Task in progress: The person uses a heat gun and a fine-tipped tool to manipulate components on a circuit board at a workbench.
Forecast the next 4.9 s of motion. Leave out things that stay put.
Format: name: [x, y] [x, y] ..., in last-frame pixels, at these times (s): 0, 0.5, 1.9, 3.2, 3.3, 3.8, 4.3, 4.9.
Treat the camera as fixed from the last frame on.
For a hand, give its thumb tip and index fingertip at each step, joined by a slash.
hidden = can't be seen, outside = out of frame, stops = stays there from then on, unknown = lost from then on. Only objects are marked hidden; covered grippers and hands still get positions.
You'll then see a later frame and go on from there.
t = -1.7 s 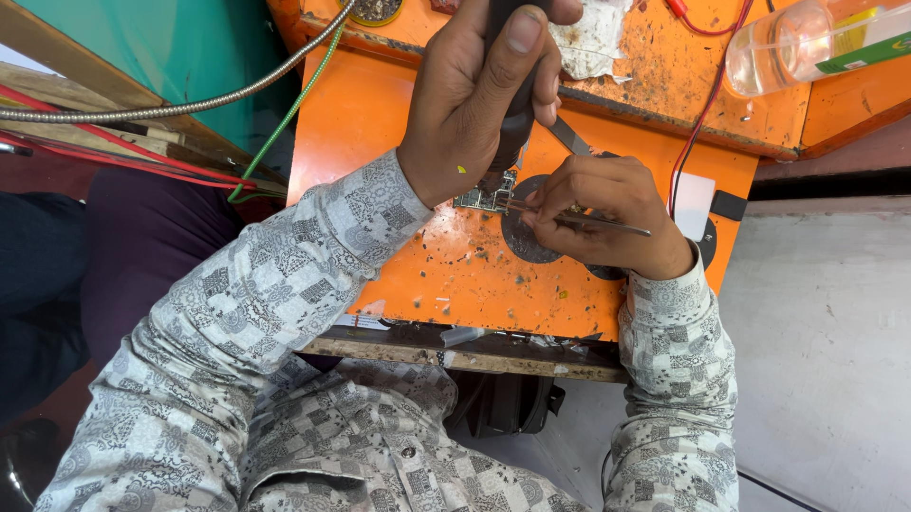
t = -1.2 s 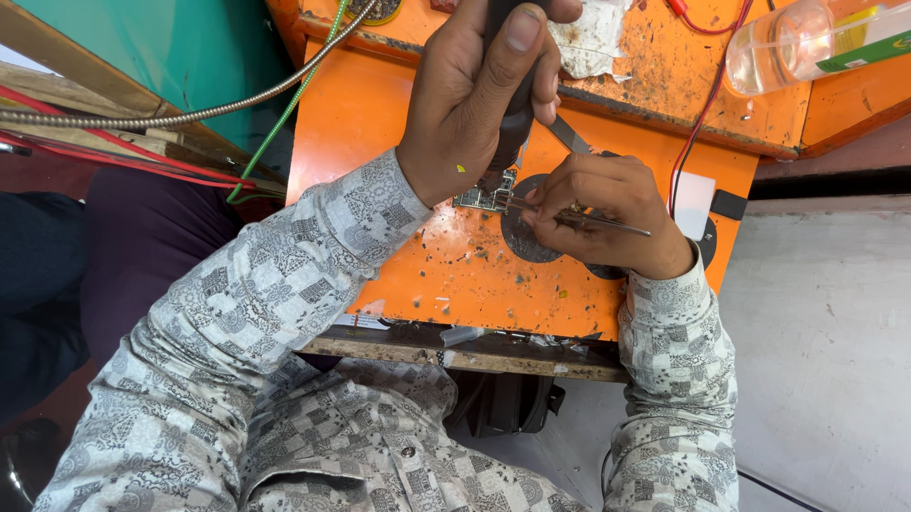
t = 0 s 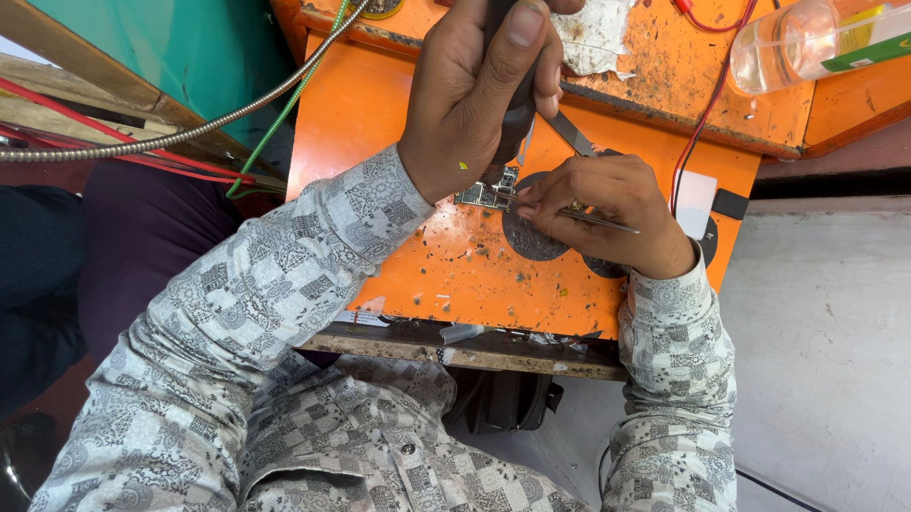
left hand: [518, 25]/[562, 26] [516, 26]/[565, 27] [522, 28]/[553, 50] [522, 23]/[561, 37] [524, 23]/[560, 37] [518, 32]/[544, 62] [532, 20]/[570, 39] [524, 31]/[546, 64]

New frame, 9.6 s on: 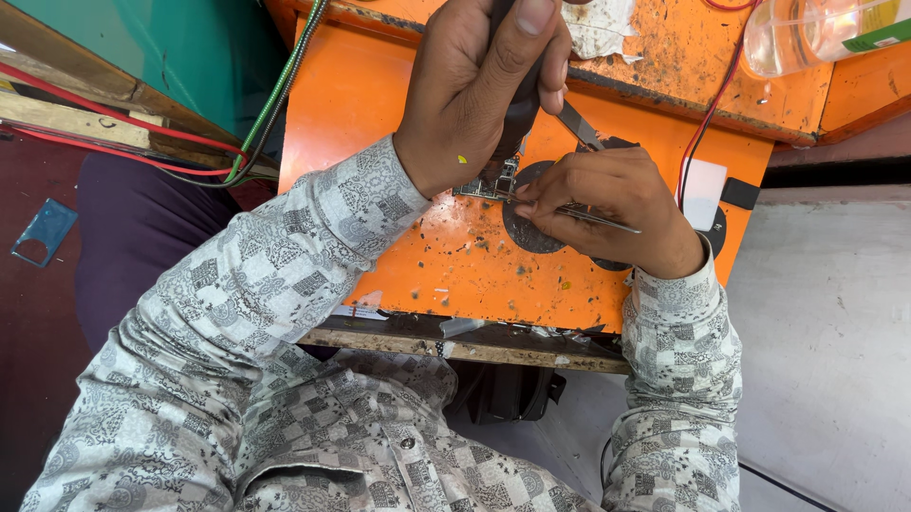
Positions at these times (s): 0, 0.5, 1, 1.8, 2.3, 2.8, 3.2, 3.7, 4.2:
left hand: [532, 15]/[561, 50] [527, 16]/[552, 61] [525, 15]/[550, 61] [526, 17]/[548, 65] [530, 15]/[555, 61] [520, 14]/[546, 63] [516, 19]/[542, 65] [531, 13]/[553, 48] [523, 26]/[547, 58]

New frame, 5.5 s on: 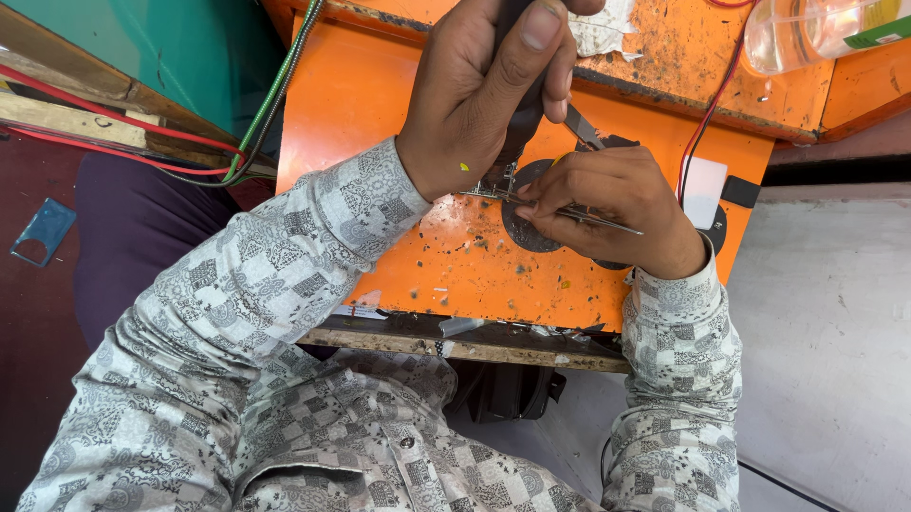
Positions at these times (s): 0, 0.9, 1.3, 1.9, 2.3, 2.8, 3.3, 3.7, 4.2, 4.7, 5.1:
left hand: [532, 30]/[579, 27] [525, 31]/[562, 49] [528, 35]/[573, 32] [525, 24]/[545, 73] [528, 21]/[551, 63] [526, 16]/[551, 64] unknown

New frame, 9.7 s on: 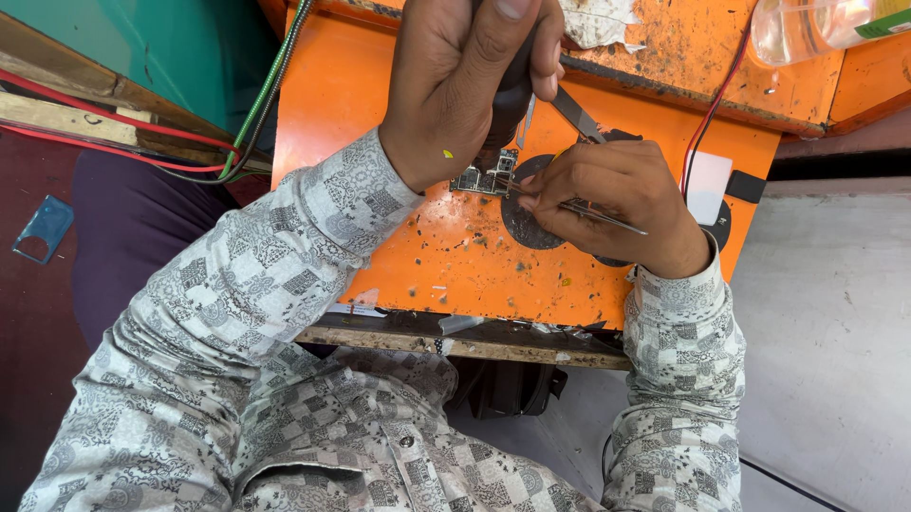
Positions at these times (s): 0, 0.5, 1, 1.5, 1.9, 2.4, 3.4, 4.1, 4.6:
black heat gun: [511, 81] [520, 91] [524, 95] [523, 94] [525, 93] [522, 92] [515, 83] [517, 86] [526, 94]
left hand: [509, 4]/[543, 41] [515, 18]/[546, 65] [526, 21]/[547, 68] [527, 21]/[548, 67] [527, 17]/[546, 66] [527, 13]/[547, 68] [518, 3]/[543, 61] [520, 9]/[544, 59] [531, 18]/[549, 66]

